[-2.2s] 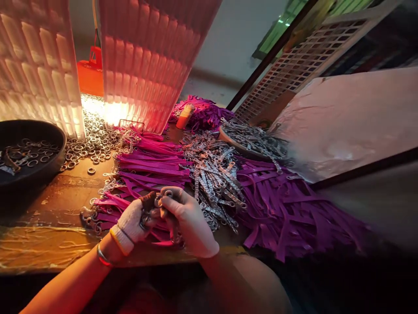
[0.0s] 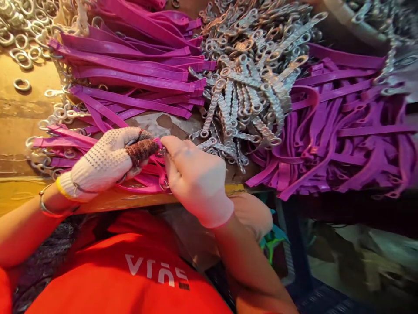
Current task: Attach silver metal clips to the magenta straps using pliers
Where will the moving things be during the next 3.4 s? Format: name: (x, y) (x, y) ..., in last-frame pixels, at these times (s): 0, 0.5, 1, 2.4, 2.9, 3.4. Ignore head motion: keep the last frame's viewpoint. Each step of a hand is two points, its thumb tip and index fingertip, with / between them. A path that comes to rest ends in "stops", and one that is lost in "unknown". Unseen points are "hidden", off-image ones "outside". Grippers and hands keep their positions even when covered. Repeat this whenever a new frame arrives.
magenta strap: (108, 116) (105, 112) (110, 113) (99, 117) stops
left hand: (158, 144)/(148, 160) (154, 151)/(148, 161) (146, 162)/(150, 164) (148, 167)/(159, 137) (150, 154)/(157, 161) (153, 151)/(149, 166)
right hand: (166, 151)/(160, 144) (159, 156)/(161, 140) (162, 158)/(159, 151) (182, 121)/(168, 105) (159, 148)/(158, 131) (160, 148)/(159, 132)

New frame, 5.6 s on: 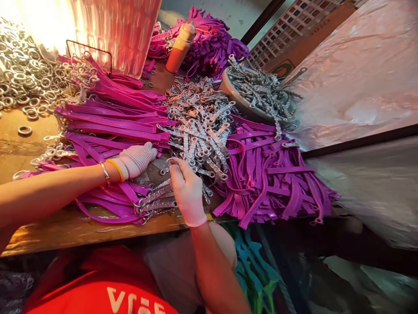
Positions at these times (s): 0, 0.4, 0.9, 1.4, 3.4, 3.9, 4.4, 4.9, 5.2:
magenta strap: hidden hidden hidden hidden hidden hidden hidden (102, 132) (87, 148)
silver metal ring: (172, 163) (141, 177) (139, 178) hidden hidden hidden hidden hidden hidden
silver metal ring: hidden hidden hidden hidden (136, 179) (136, 177) (135, 175) (161, 164) (142, 165)
handful of metal rings: hidden hidden hidden hidden (104, 203) (109, 198) (113, 194) hidden hidden
right hand: (173, 166)/(168, 162) (146, 180)/(139, 172) (139, 183)/(138, 169) (136, 193)/(143, 190) (136, 178)/(133, 166) (139, 181)/(133, 178) (133, 181)/(141, 186) (164, 168)/(160, 160) (146, 177)/(141, 165)

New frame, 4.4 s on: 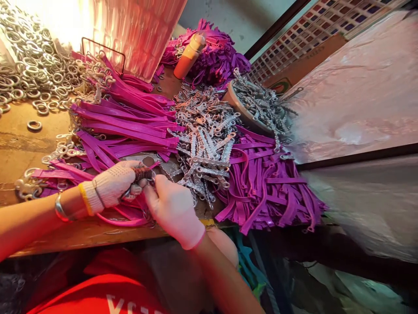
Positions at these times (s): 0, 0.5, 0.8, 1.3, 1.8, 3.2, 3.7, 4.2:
magenta strap: hidden (119, 131) (111, 147) (100, 154) (104, 157) (104, 164) hidden hidden
silver metal ring: (150, 176) (176, 167) (158, 167) (150, 186) hidden hidden hidden hidden
silver metal ring: hidden hidden hidden hidden hidden (145, 190) (175, 169) (171, 179)
left hand: (148, 172)/(148, 177) (164, 152)/(165, 147) (150, 170)/(149, 176) (134, 192)/(139, 197) (143, 197)/(145, 201) (147, 200)/(144, 195) (157, 169)/(159, 168) unknown
right hand: (148, 183)/(154, 188) (179, 171)/(174, 162) (163, 180)/(157, 167) (147, 193)/(149, 173) (145, 204)/(155, 201) (151, 191)/(144, 187) (172, 176)/(167, 177) (174, 182)/(167, 174)

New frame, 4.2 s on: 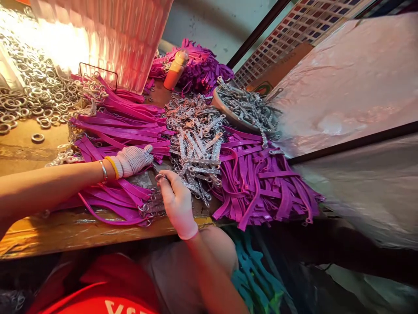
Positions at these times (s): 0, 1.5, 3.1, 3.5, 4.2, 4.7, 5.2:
magenta strap: hidden hidden hidden (108, 140) (96, 147) (101, 155) (106, 159)
silver metal ring: (161, 178) (145, 190) hidden hidden hidden hidden hidden
silver metal ring: hidden hidden (139, 179) (165, 164) (142, 173) (144, 180) (146, 186)
right hand: (163, 180)/(157, 174) (142, 203)/(151, 199) (141, 185)/(139, 185) (163, 169)/(158, 173) (148, 177)/(142, 167) (143, 182)/(140, 176) (145, 192)/(142, 174)

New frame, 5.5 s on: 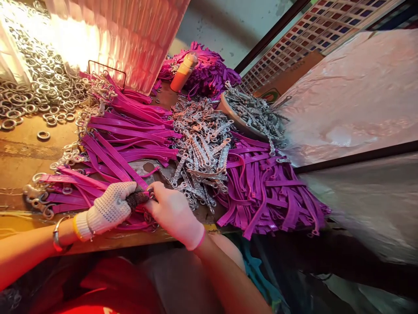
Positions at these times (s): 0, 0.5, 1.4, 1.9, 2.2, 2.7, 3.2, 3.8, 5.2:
magenta strap: hidden hidden hidden hidden hidden hidden (120, 147) (113, 151) (121, 158)
silver metal ring: hidden hidden (143, 175) (150, 171) (153, 178) hidden hidden (154, 173) hidden
handful of metal rings: hidden hidden (124, 187) (132, 189) (136, 190) (144, 191) hidden hidden hidden
left hand: (141, 197)/(140, 204) (140, 180)/(146, 176) (142, 174)/(144, 160) (149, 173)/(143, 162) (153, 176)/(151, 172) (160, 174)/(156, 173) (162, 158)/(161, 157) (152, 172)/(149, 180) (143, 183)/(152, 176)
right hand: (145, 200)/(149, 195) (158, 188)/(167, 184) (154, 177)/(144, 163) (148, 176)/(146, 176) (154, 181)/(158, 185) (156, 183)/(159, 193) unknown

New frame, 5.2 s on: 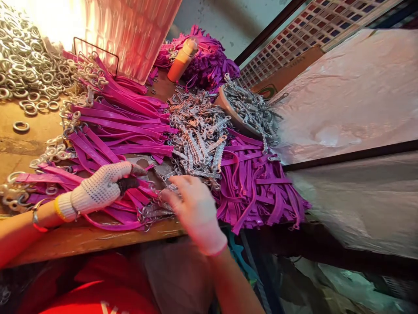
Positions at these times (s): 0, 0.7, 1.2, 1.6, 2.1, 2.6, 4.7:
magenta strap: hidden hidden hidden hidden hidden (112, 139) (145, 176)
silver metal ring: hidden hidden hidden (146, 177) (149, 180) (183, 169) hidden
silver textured metal clip: hidden (158, 205) hidden hidden hidden (163, 202) (176, 196)
handful of metal rings: hidden hidden hidden hidden (129, 194) hidden (117, 170)
left hand: (135, 185)/(145, 176) (137, 178)/(140, 169) (130, 182)/(138, 182) (141, 183)/(135, 189) (144, 174)/(143, 178) (168, 156)/(169, 157) (135, 156)/(138, 156)
right hand: (162, 191)/(168, 186) (172, 181)/(168, 174) (136, 185)/(126, 170) (148, 181)/(147, 165) (145, 184)/(145, 187) (186, 174)/(180, 162) (189, 135)/(189, 133)

